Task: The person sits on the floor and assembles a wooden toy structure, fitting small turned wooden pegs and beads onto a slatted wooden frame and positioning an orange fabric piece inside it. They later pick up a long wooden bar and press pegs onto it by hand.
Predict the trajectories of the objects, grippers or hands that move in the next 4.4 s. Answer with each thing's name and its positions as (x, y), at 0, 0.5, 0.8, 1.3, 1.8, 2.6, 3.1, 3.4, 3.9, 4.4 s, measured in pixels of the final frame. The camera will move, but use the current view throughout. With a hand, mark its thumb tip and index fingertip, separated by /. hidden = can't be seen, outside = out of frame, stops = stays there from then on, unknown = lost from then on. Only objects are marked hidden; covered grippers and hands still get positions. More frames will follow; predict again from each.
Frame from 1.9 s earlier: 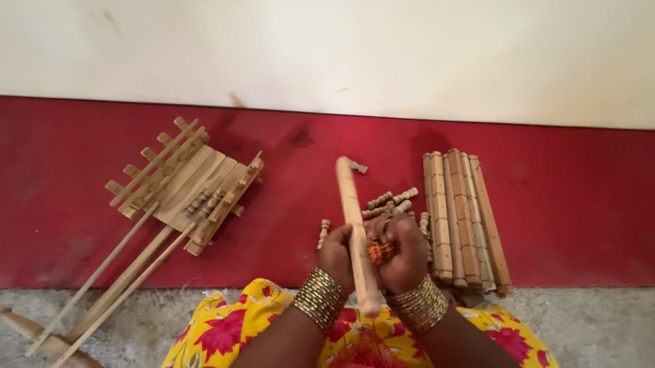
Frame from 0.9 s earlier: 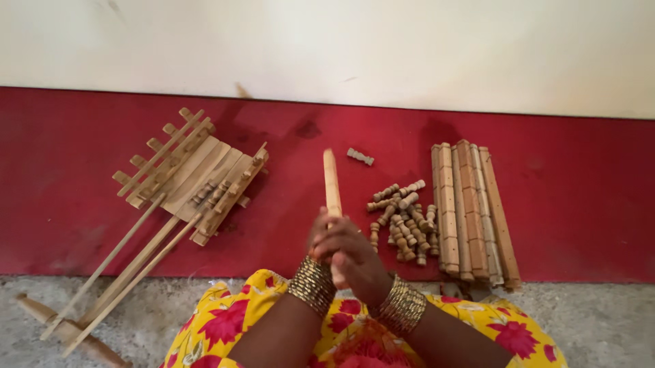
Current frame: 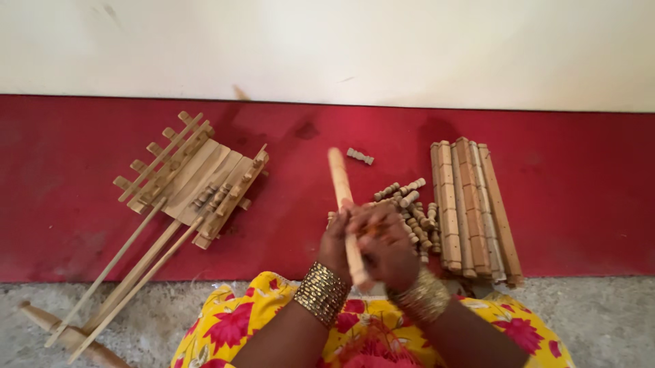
grooved wooden bar: (348, 218) (342, 207) (375, 229) (364, 238) (345, 224) (331, 217) (341, 222) (334, 219) (355, 232) (334, 224)
orange patterned cloth: (372, 231) (367, 243) (364, 250) (387, 222) (405, 200) (403, 193) (404, 197) (405, 199) (405, 205) hidden
left hand: (340, 212)/(365, 215) (334, 203)/(357, 208) (361, 218)/(380, 216) (360, 235)/(376, 232) (360, 232)/(364, 207) (306, 213)/(333, 200) (316, 211)/(343, 207) (332, 208)/(338, 201) (378, 224)/(373, 207) (344, 222)/(341, 209)
right hand: (367, 236)/(371, 227) (354, 252)/(344, 250) (376, 238)/(360, 242) (371, 237)/(361, 225) (418, 191)/(412, 205) (403, 194)/(399, 194) (365, 206)/(364, 215) (427, 179)/(424, 193) (422, 185)/(408, 187) (383, 203)/(378, 206)

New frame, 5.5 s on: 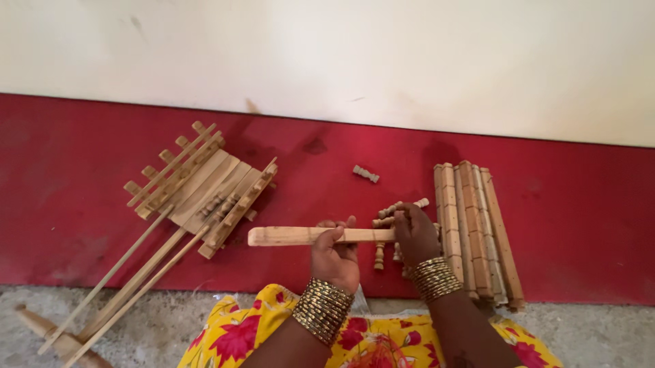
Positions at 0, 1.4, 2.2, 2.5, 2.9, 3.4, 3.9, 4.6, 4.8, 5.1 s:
grooved wooden bar: (330, 235) (323, 233) (328, 237) (340, 240) (324, 233) (322, 231) (322, 236) (332, 224) (331, 224) (320, 209)
left hand: (340, 230)/(330, 227) (312, 219)/(327, 212) (315, 226)/(328, 225) (318, 224)/(333, 229) (305, 220)/(310, 221) (302, 221)/(307, 220) (317, 225)/(317, 221) (327, 221)/(325, 212) (337, 222)/(337, 212) (307, 199)/(311, 192)
right hand: (396, 210)/(388, 212) (381, 216)/(371, 226) (380, 220)/(379, 225) (353, 242)/(348, 236) (387, 218)/(380, 220) (389, 216)/(381, 227) (374, 221)/(374, 221) (387, 219)/(381, 220) (365, 230)/(364, 222) (364, 240)/(368, 229)

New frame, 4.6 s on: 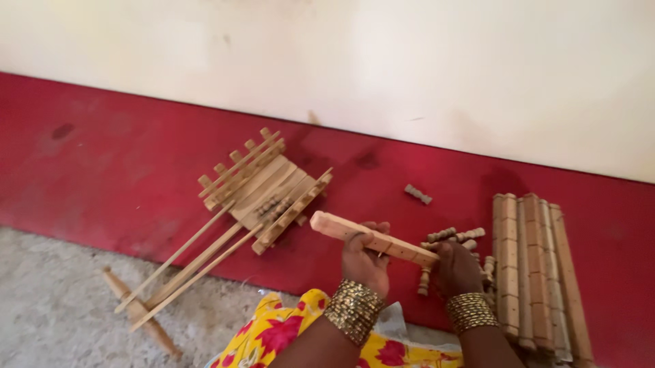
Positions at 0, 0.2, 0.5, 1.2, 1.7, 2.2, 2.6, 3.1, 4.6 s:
grooved wooden bar: (377, 241) (377, 241) (366, 224) (349, 185) (283, 202) (292, 184) stops
grooved wooden bar: (510, 262) (510, 262) (510, 262) (510, 262) (510, 262) (510, 262) (510, 262) (493, 246) (480, 244)
orange patterned cloth: hidden hidden (423, 263) (389, 285) (269, 240) (340, 301) (497, 316) (466, 308) hidden
left hand: (371, 237)/(370, 228) (382, 240)/(382, 230) (355, 212)/(359, 206) (368, 189)/(349, 179) (343, 189)/(335, 173) (341, 277)/(340, 264) (340, 311)/(339, 300) (343, 311)/(344, 301) (453, 246)/(461, 263)
right hand: (434, 245)/(427, 245) (409, 252)/(408, 244) (407, 263)/(412, 252) (371, 249)/(377, 229) (279, 218)/(288, 202) (334, 277)/(332, 267) (485, 288)/(488, 277) (472, 289)/(480, 283) (450, 266)/(457, 264)

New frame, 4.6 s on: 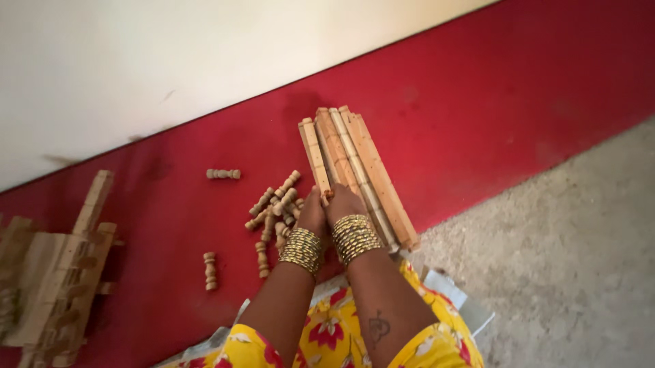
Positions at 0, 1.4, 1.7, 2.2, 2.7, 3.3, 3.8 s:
grooved wooden bar: (319, 174) (197, 259) (210, 251) (188, 259) (262, 264) (217, 261) (222, 260)
orange patterned cloth: hidden (234, 237) (231, 231) (248, 279) (292, 183) (273, 273) (236, 229)
left hand: (314, 181)/(333, 188) (244, 210)/(259, 207) (250, 214)/(272, 212) (237, 216)/(258, 216) (282, 228)/(310, 224) (237, 224)/(278, 214) (267, 221)/(284, 220)
right hand: (327, 197)/(333, 189) (253, 256)/(244, 253) (257, 251)/(244, 244) (255, 283)/(237, 263) (294, 187)/(292, 185) (263, 266)/(262, 264) (259, 248)/(246, 235)

